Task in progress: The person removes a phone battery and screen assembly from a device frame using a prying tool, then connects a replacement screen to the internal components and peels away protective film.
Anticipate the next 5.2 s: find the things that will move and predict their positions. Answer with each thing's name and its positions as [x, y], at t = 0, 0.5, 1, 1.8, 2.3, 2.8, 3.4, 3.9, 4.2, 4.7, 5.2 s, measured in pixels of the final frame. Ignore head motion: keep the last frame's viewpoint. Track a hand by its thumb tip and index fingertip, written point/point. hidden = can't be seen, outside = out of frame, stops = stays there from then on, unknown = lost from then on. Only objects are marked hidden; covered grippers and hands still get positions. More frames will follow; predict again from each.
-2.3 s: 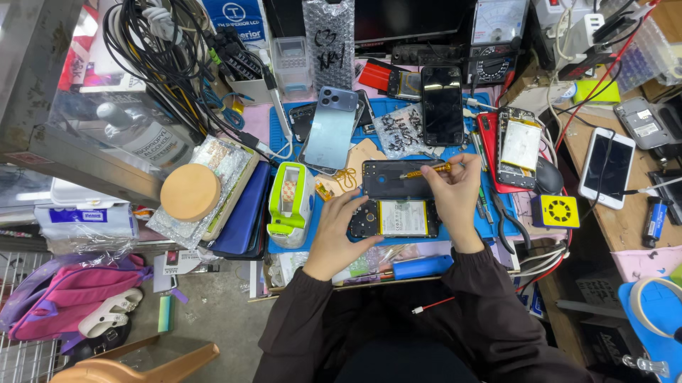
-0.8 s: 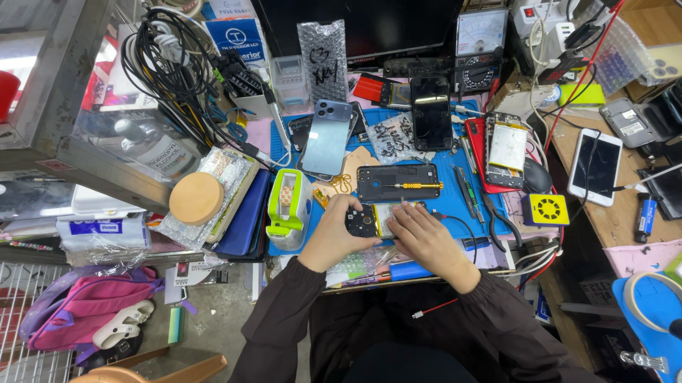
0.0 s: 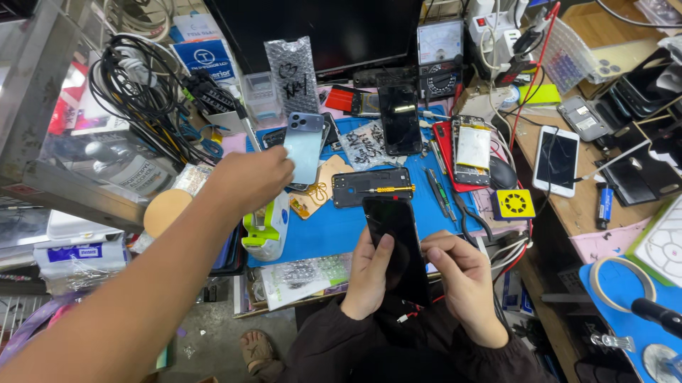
black smartphone: [396, 247] [408, 264] [417, 274] [409, 279] [407, 278] [406, 277] [406, 276] [400, 274] stops
left hand: [388, 236]/[394, 219] [401, 255]/[406, 237] [409, 265]/[414, 240] [400, 266]/[408, 246] [399, 266]/[405, 245] [400, 264]/[406, 244] [399, 264]/[404, 243] [382, 260]/[394, 236] [402, 273]/[396, 243] stops
right hand: [429, 254]/[422, 252] [435, 273]/[439, 275] [443, 280]/[445, 285] [434, 285]/[436, 290] [432, 284]/[433, 289] [431, 281]/[432, 284] [435, 278]/[436, 281] [432, 274]/[433, 278] [427, 278]/[430, 281] stops

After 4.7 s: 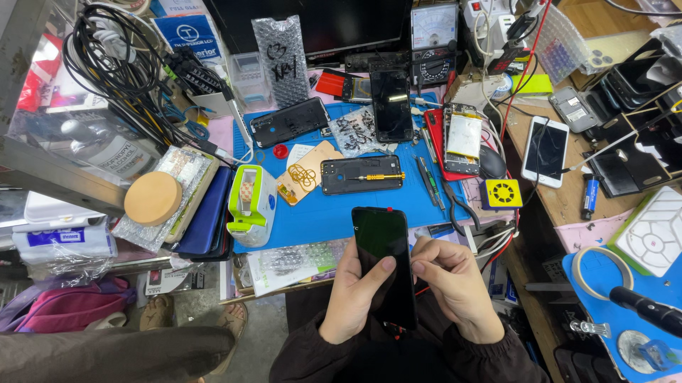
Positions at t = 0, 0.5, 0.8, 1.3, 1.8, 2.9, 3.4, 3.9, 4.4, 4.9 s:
black smartphone: [385, 264] [386, 265] [378, 257] [382, 227] [399, 222] [425, 231] [426, 214] [373, 177] stops
black charging cable: hidden hidden hidden [420, 299] [430, 296] [468, 304] [460, 289] [383, 246] [375, 248] [381, 252]
left hand: [391, 261]/[386, 232] [391, 261]/[386, 231] [383, 252]/[374, 222] [326, 250]/[342, 230] [266, 268]/[284, 289] [291, 279]/[303, 280] [292, 256]/[301, 255] [355, 194]/[356, 178] [351, 195]/[355, 178] [354, 200]/[357, 181]
right hand: [414, 267]/[416, 270] [415, 268]/[418, 271] [413, 258]/[405, 256] [410, 253]/[401, 229] [423, 246]/[416, 223] [453, 255]/[448, 231] [446, 239]/[445, 216] [387, 201]/[386, 183] stops

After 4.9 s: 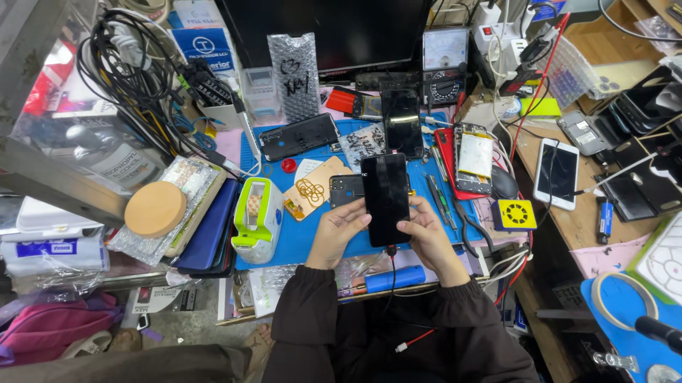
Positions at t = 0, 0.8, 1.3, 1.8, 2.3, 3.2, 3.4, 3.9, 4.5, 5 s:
black smartphone: [387, 200] [370, 204] [376, 213] stops
black charging cable: [394, 272] [367, 280] stops
left hand: [368, 218]/[371, 199] [374, 227]/[369, 193] [385, 234]/[371, 186] [386, 234]/[368, 180] stops
right hand: [400, 225]/[401, 199] [388, 216]/[384, 213] [399, 209]/[401, 213] stops

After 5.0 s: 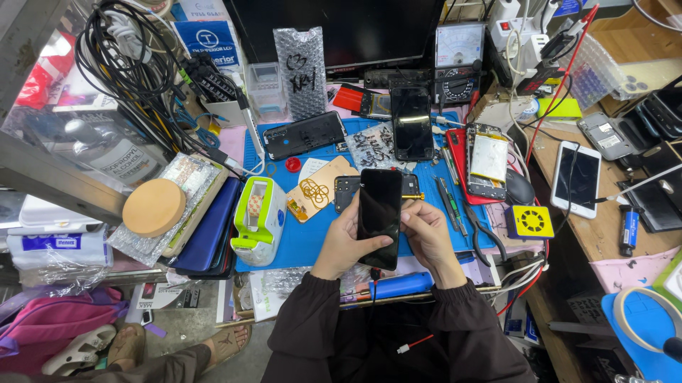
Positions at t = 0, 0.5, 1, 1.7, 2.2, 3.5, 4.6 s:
black charging cable: [375, 293] [375, 292] [375, 293] [374, 293] [376, 293] [393, 285] [393, 285]
left hand: [390, 243]/[372, 186] [390, 243]/[371, 185] [389, 242]/[372, 185] [390, 242]/[370, 185] [386, 238]/[369, 187] [360, 213]/[364, 188] [359, 213]/[363, 187]
right hand: [404, 215]/[407, 219] [403, 215]/[405, 219] [403, 214]/[405, 217] [403, 214]/[405, 217] [403, 210]/[401, 212] [409, 206]/[401, 201] [408, 206]/[400, 201]

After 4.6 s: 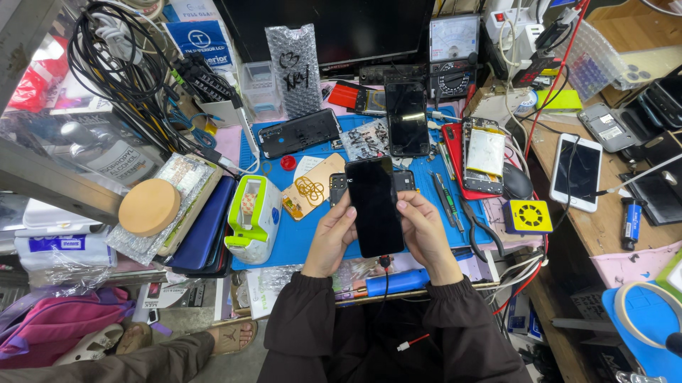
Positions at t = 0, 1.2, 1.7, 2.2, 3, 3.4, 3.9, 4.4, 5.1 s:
black charging cable: [387, 281] [384, 282] [376, 286] [357, 291] stops
left hand: [352, 210]/[357, 184] [366, 225]/[361, 185] stops
right hand: [401, 202]/[394, 197] [401, 205]/[398, 201] [397, 209]/[395, 204] [393, 213]/[397, 216] stops

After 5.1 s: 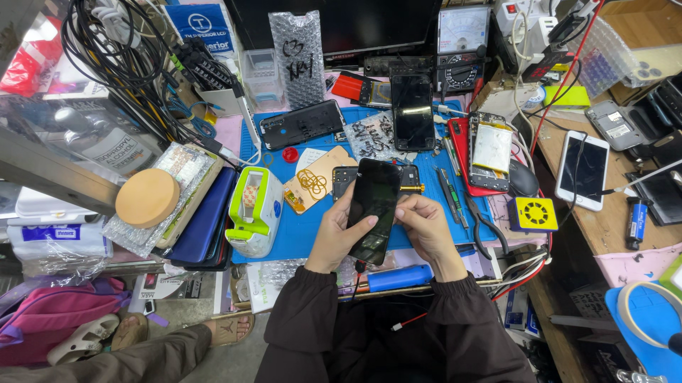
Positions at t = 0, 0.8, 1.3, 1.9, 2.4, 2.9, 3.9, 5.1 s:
black smartphone: [373, 211] [372, 209] [372, 210] [368, 204] [374, 196] [417, 180] [412, 184] [381, 197]
black charging cable: [357, 286] [356, 285] [356, 285] [364, 281] [387, 274] [409, 262] [418, 266] [412, 273]
left hand: [376, 220]/[363, 177] [375, 219]/[364, 176] [375, 220]/[363, 176] [366, 209]/[354, 174] [351, 202]/[351, 172] [322, 195]/[337, 190] [323, 195]/[334, 204] [367, 211]/[370, 203]
right hand: [398, 210]/[400, 214] [398, 209]/[400, 213] [398, 209]/[400, 213] [397, 205]/[391, 197] [392, 207]/[383, 190] [430, 193]/[416, 175] [428, 191]/[410, 178] [404, 202]/[394, 187]

